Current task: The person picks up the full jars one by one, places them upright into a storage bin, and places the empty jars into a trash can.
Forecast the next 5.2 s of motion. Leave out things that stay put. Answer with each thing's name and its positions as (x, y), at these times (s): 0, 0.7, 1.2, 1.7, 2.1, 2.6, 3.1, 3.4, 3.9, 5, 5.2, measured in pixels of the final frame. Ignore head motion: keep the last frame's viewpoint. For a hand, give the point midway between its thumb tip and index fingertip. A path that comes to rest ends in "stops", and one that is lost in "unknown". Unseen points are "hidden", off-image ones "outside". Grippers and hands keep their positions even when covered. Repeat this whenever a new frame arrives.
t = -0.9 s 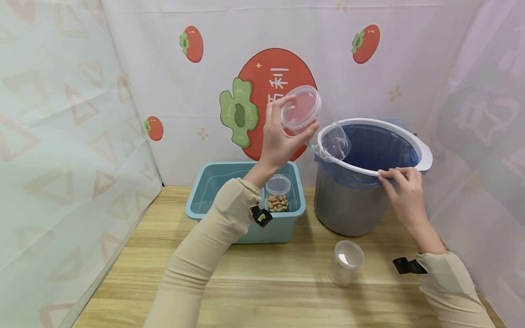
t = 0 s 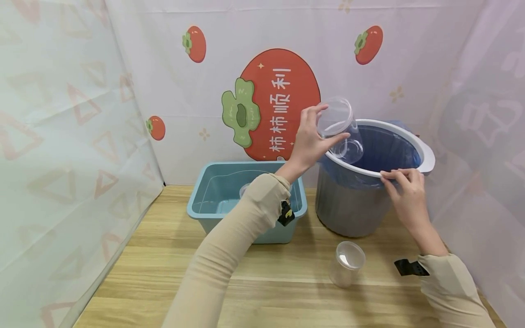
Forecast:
empty clear plastic jar with lid: (342, 132) (352, 147) (353, 153) hidden hidden hidden hidden hidden hidden hidden hidden
left hand: (339, 120) (348, 140) (348, 150) (337, 174) (337, 192) (341, 216) (349, 240) (355, 253) (358, 259) (354, 260) (350, 253)

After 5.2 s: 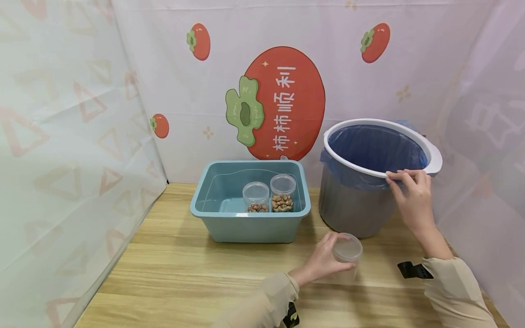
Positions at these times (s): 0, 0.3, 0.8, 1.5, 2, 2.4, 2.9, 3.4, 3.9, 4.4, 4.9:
empty clear plastic jar with lid: (346, 258) (341, 247) (336, 229) (332, 198) (333, 174) (332, 151) (340, 136) (344, 135) (352, 146) (354, 151) hidden
left hand: (354, 254) (349, 243) (342, 224) (337, 194) (338, 168) (336, 142) (342, 127) (347, 129) (351, 139) (350, 148) unknown

